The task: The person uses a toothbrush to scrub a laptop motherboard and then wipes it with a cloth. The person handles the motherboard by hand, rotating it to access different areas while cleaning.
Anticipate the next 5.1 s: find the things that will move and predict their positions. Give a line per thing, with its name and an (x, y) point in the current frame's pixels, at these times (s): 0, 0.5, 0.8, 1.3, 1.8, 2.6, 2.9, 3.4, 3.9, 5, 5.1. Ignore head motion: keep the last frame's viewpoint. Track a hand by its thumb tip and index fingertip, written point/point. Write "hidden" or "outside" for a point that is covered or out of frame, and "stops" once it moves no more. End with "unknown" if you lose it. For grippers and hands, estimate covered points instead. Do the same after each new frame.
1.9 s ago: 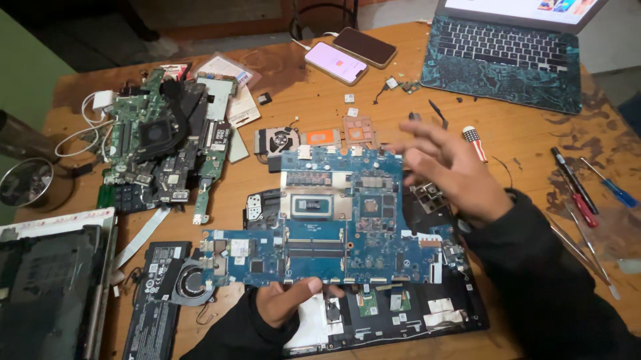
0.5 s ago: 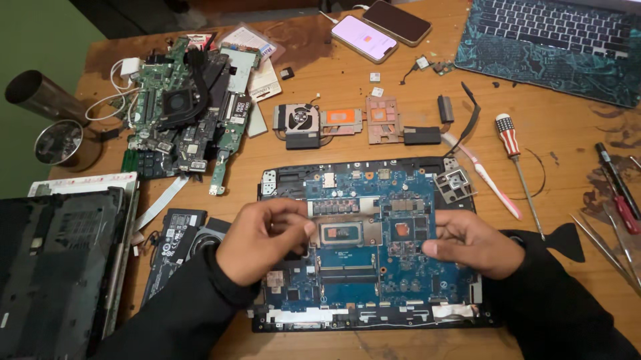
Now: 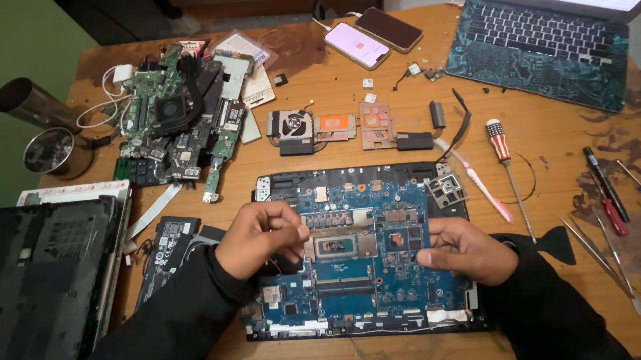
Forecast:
blue laptop motherboard: (357, 261) (358, 258) (359, 260) (361, 262) (367, 259) (367, 251) stops
thin metallic CPU shield with one rectangular opening: (338, 244) (339, 242) (340, 243) (339, 245) (349, 248) (349, 245) stops
left hand: (300, 230)/(302, 234) (302, 227)/(303, 233) (301, 227)/(303, 233) (305, 228)/(306, 235) (316, 232)/(316, 239) (323, 229)/(322, 237) (324, 229)/(324, 236) (325, 231)/(324, 236) (330, 236)/(324, 238) stops
right hand: (422, 255)/(397, 243) (423, 255)/(398, 243) (424, 256)/(400, 244) (426, 255)/(405, 248) (417, 249)/(412, 208) (374, 253)/(367, 211) (374, 254)/(368, 213) (373, 250)/(368, 213) (377, 247)/(367, 210) stops

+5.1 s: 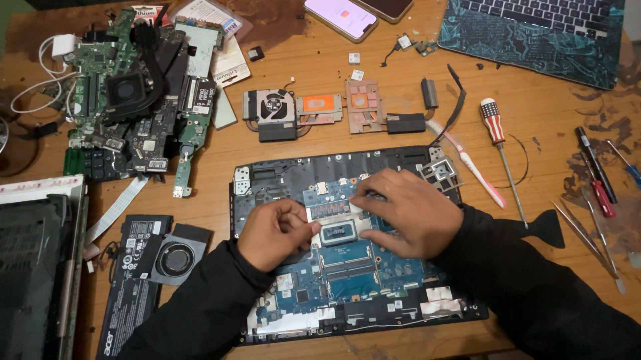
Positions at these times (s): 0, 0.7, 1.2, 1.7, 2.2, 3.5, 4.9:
right hand: (367, 238)/(356, 202) (365, 241)/(362, 224) (367, 243)/(362, 225) (372, 234)/(364, 225) (359, 212)/(352, 152) (356, 209)/(347, 173) (359, 232)/(343, 165)

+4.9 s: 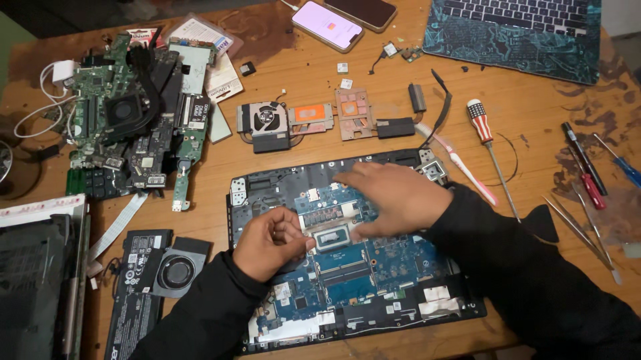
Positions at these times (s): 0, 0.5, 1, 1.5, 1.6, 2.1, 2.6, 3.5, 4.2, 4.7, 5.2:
left hand: (311, 245)/(301, 234) (310, 245)/(300, 234) (310, 245)/(300, 234) (307, 238)/(301, 233) (308, 238)/(301, 233) (311, 243)/(302, 232) (319, 253)/(303, 235) (322, 252)/(300, 234) (321, 252)/(301, 234) (300, 221)/(300, 232) (303, 221)/(302, 232)
right hand: (355, 239)/(336, 174) (363, 233)/(338, 174) (361, 239)/(333, 175) (357, 236)/(335, 176) (358, 236)/(334, 177) (359, 235)/(336, 176) (360, 235)/(337, 175) (352, 246)/(337, 175) (347, 248)/(338, 175) stops

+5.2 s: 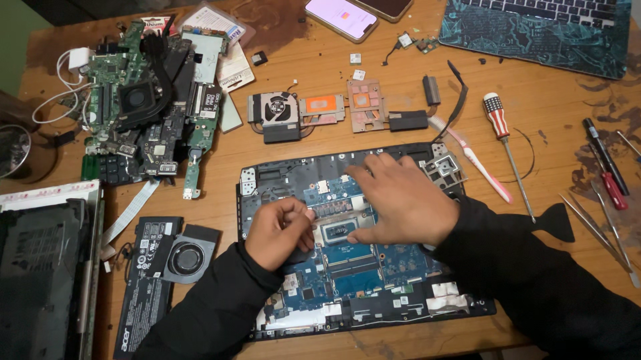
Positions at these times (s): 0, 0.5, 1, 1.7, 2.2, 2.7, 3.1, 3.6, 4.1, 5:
square metal GPU shield with several cutouts: (444, 171) (444, 171) (444, 171) (444, 171) (444, 175) (454, 169) (450, 174) (430, 182) (426, 186) (409, 214)
left hand: (312, 213)/(311, 224) (320, 218)/(310, 226) (323, 221)/(307, 229) (318, 219)/(308, 224) (313, 220)/(309, 224) stops
right hand: (354, 243)/(348, 168) (341, 219)/(355, 174) (351, 215)/(351, 175) (354, 213)/(352, 155) (439, 169)/(443, 123) (457, 193)/(456, 145) (453, 184)/(456, 154) (442, 206)/(427, 166) (428, 213)/(419, 164) (400, 245)/(390, 197)

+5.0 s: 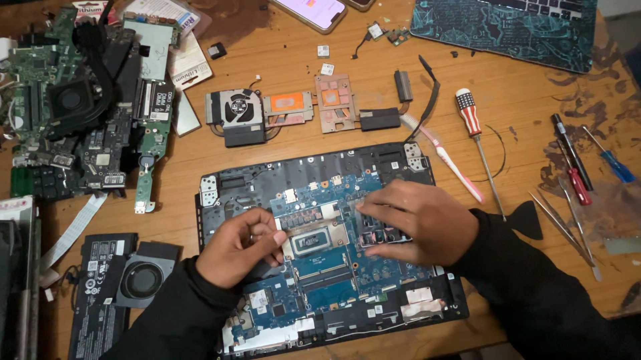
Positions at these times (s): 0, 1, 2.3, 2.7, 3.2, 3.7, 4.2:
square metal GPU shield with several cutouts: (381, 227) (376, 209) (367, 218) (372, 229) (373, 228) (367, 229) (368, 231)
right hand: (372, 259)/(361, 208) (398, 200)/(392, 193) (395, 221)/(380, 195) (393, 254)/(370, 203) (394, 248)/(378, 205) (388, 248)/(377, 206) (388, 250)/(374, 208)

